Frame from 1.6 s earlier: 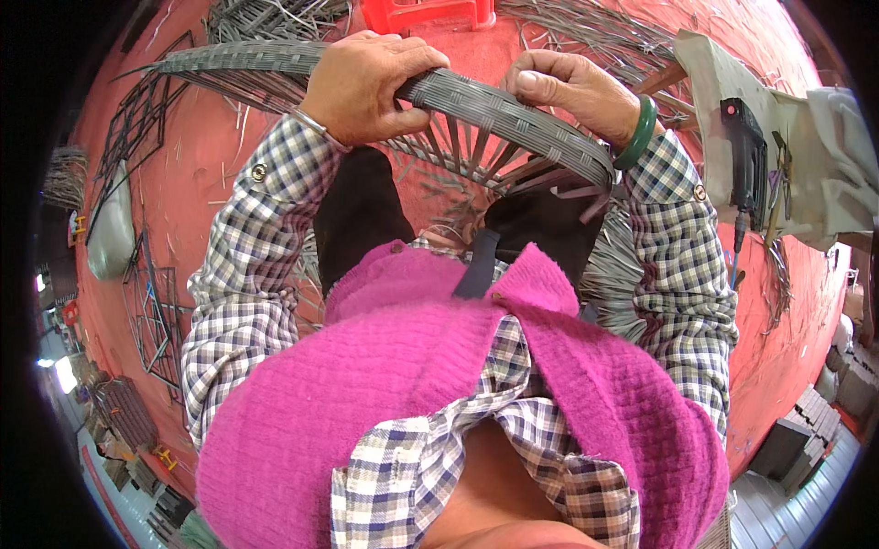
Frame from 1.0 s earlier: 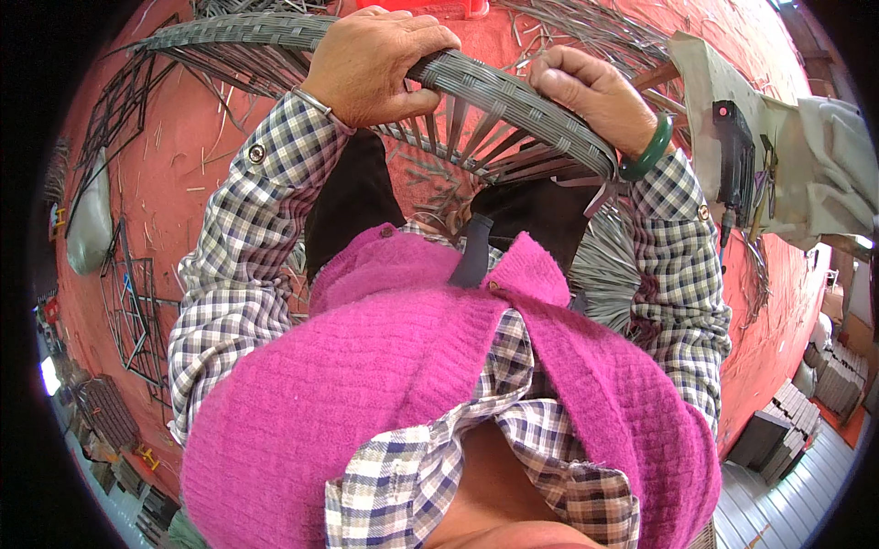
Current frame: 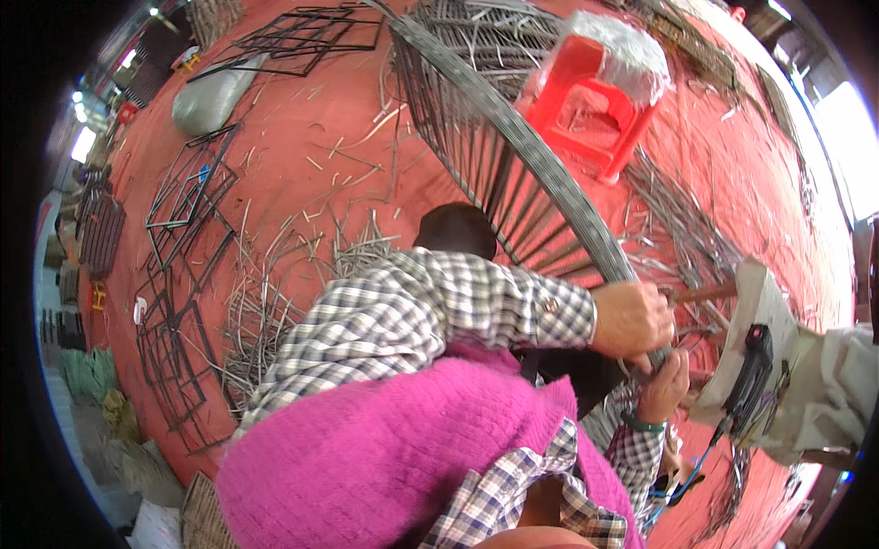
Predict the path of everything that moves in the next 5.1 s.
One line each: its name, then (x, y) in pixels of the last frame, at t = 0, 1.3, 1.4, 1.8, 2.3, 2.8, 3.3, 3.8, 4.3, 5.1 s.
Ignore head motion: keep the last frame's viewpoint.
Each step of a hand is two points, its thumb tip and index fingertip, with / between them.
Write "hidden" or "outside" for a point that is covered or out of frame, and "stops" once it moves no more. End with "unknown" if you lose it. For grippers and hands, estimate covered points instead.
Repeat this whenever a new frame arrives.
grey woven wicker panel with black frame: (501, 178) (488, 136) (481, 129) (481, 128) (492, 129) (528, 159) (560, 167) (538, 125) (568, 156) (567, 166)
left hand: (635, 369)/(654, 329) (439, 22)/(445, 24) (410, 12)/(402, 8) (423, 13)/(419, 31) (423, 9)/(419, 18) (518, 108)/(523, 116) (568, 188)/(547, 153) (540, 151)/(533, 95) (609, 243)/(656, 190) (534, 99)/(551, 121)
right hand: (677, 351)/(665, 356) (600, 315)/(637, 280) (592, 318)/(633, 284) (594, 315)/(637, 279) (600, 311)/(638, 271) (606, 290)/(639, 253) (577, 318)/(611, 285) (539, 182)/(575, 153) (660, 375)/(654, 356) (592, 319)/(594, 296)

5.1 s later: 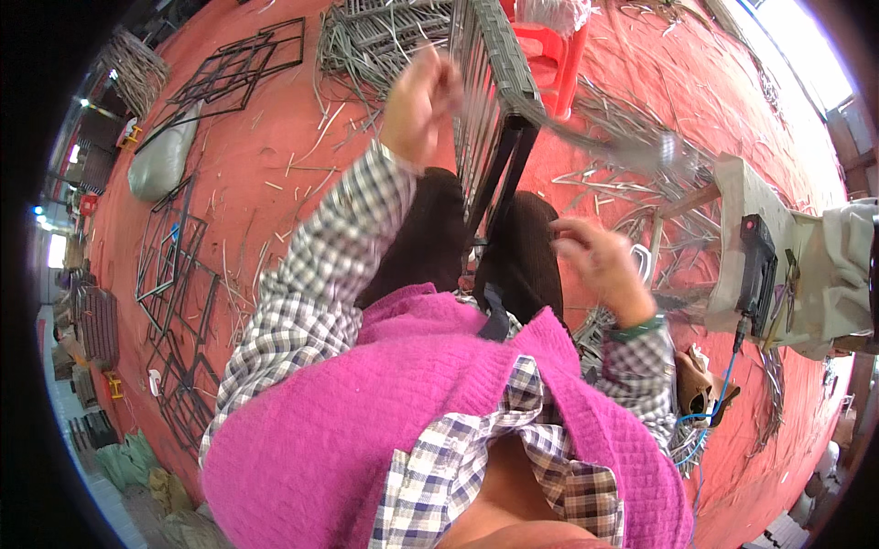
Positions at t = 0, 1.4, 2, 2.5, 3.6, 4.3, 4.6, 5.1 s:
grey woven wicker panel with black frame: (488, 103) (475, 81) (480, 94) (487, 88) (492, 95) (489, 72) stops
black pneumatic staple gun: (755, 264) (755, 264) (755, 264) (755, 264) (755, 264) (761, 242) (760, 277) (619, 210)
left hand: (434, 51)/(460, 67) outside/(457, 23) (504, 32)/(520, 9) (475, 73)/(468, 67) (528, 144)/(521, 151) (552, 160)/(545, 148) (553, 158)/(557, 149) (549, 160)/(550, 151)
right hand: (564, 247)/(560, 225) (512, 9)/(505, 35) (545, 55)/(555, 31) (503, 161)/(485, 168) (519, 166)/(519, 141) (748, 281)/(770, 269) (747, 302)/(753, 291) (608, 238)/(620, 186)

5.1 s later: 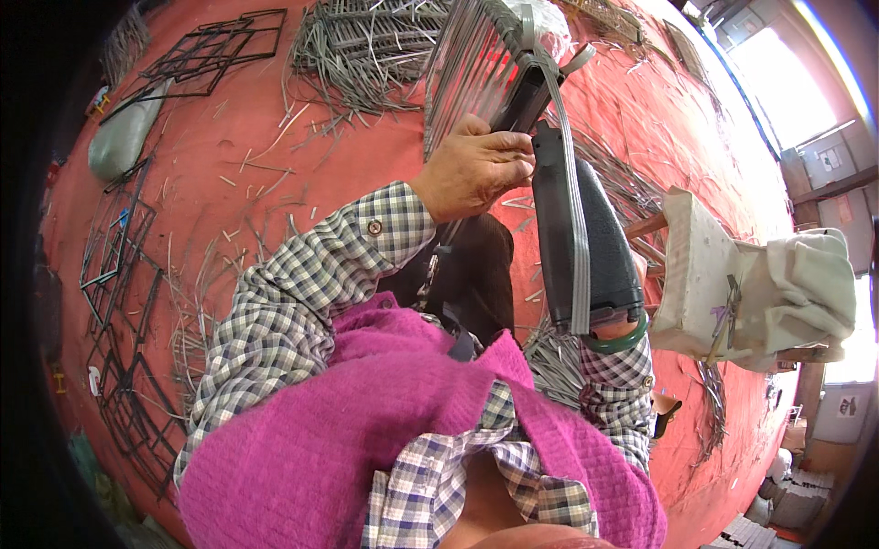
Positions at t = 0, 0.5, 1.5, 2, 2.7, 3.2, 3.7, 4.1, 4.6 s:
grey woven wicker panel with black frame: (483, 93) (481, 97) (483, 92) (489, 107) (490, 106) (490, 107) (493, 118) (530, 114) (497, 120)
black pneumatic staple gun: (580, 233) (573, 233) (615, 239) (592, 257) (590, 246) (581, 224) (701, 265) (709, 284) (700, 284)
left hand: (523, 183)/(524, 174) (529, 185)/(526, 179) (551, 163)/(540, 177) (508, 181)/(503, 206) (503, 176)/(486, 210) (502, 167)/(490, 204) (415, 147)/(436, 171) (455, 173)/(441, 189) (461, 192)/(460, 199)
right hand: (570, 258)/(584, 212) (579, 258)/(592, 217) (584, 265)/(585, 239) (567, 257)/(563, 233) (561, 261)/(575, 223) (563, 257)/(572, 218) (646, 284)/(677, 258) (675, 292)/(701, 285) (717, 302)/(722, 303)

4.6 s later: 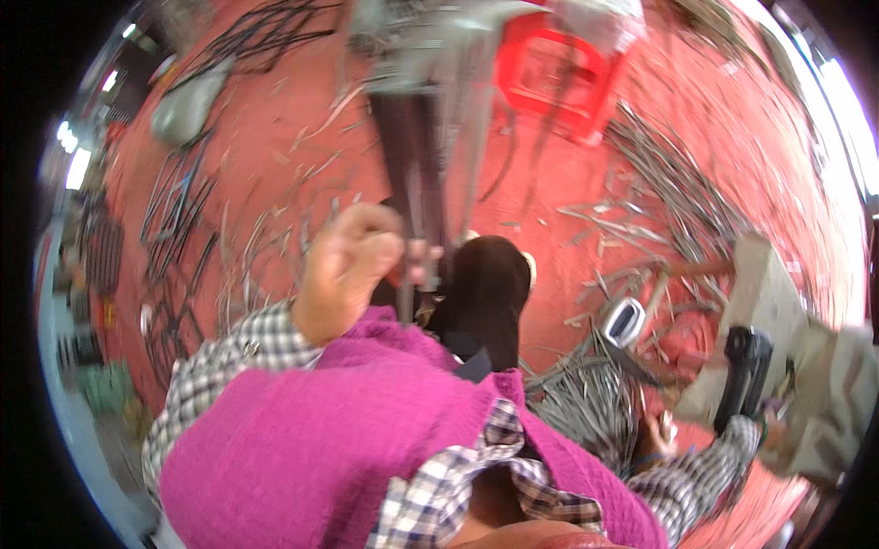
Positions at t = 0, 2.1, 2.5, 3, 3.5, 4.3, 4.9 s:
grey woven wicker panel with black frame: (433, 137) (417, 108) (432, 168) (414, 123) (377, 112) (377, 132) (351, 109)
metal scissors: hidden (634, 260) (780, 345) (786, 384) stops
left hand: (378, 239)/(393, 240) (389, 288)/(402, 283) (477, 129)/(502, 31) (427, 50)/outside (371, 52)/outside (371, 68)/(375, 24) (353, 131)/(350, 67)
right hand: (770, 375)/(775, 378) (630, 300)/(612, 245) (779, 325)/(808, 322) (434, 19)/(457, 4) outside/(291, 19) (182, 59)/(185, 88) (295, 195)/(294, 201)

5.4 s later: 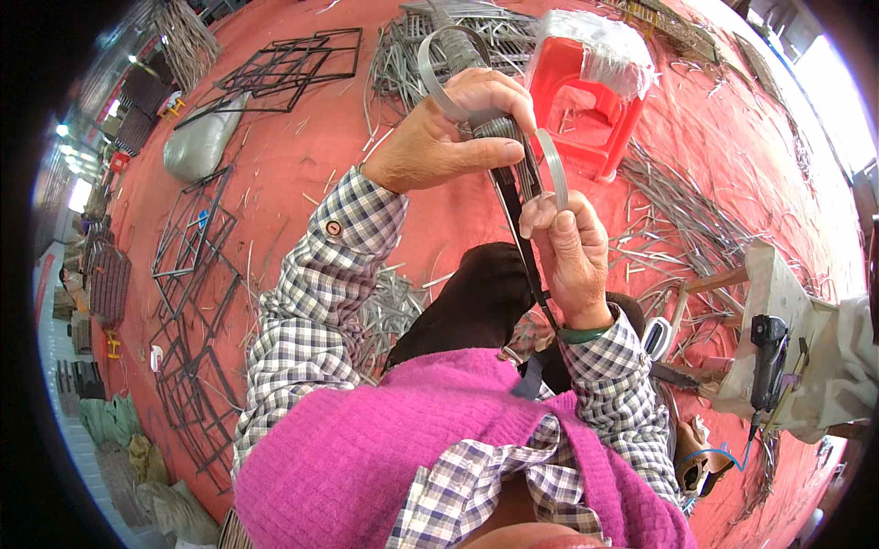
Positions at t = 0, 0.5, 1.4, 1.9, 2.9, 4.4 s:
grey woven wicker panel with black frame: (501, 165) (517, 155) (510, 178) (488, 200) (471, 205) (461, 216)
left hand: (519, 162)/(524, 132) (530, 69)/(537, 110) (524, 120)/(520, 113) (294, 105)/(310, 98) (238, 207)/(248, 196) (516, 275)/(512, 268)
right hand: (566, 216)/(536, 220) (701, 172)/(653, 172) (564, 241)/(553, 238) (605, 287)/(590, 286) (617, 240)/(610, 239) (582, 290)/(577, 327)

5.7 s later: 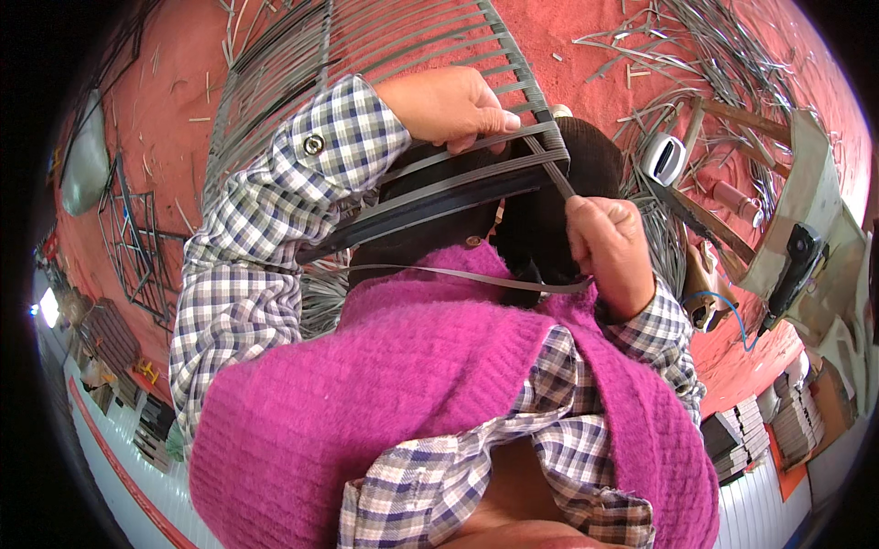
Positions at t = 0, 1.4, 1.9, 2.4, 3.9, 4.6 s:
grey woven wicker panel with black frame: (368, 75) (393, 103) (400, 83) (405, 88) (468, 132) (470, 128)
left hand: (520, 121)/(489, 150) (553, 140)/(545, 140) (576, 76)/(571, 91) (573, 95)/(569, 106) (569, 276)/(555, 172) (571, 188)/(574, 149)
right hand: (575, 202)/(576, 258) (570, 218)/(574, 257) (554, 184)/(551, 228) (551, 188)/(561, 230) (611, 94)/(606, 84) (614, 186)/(606, 150)

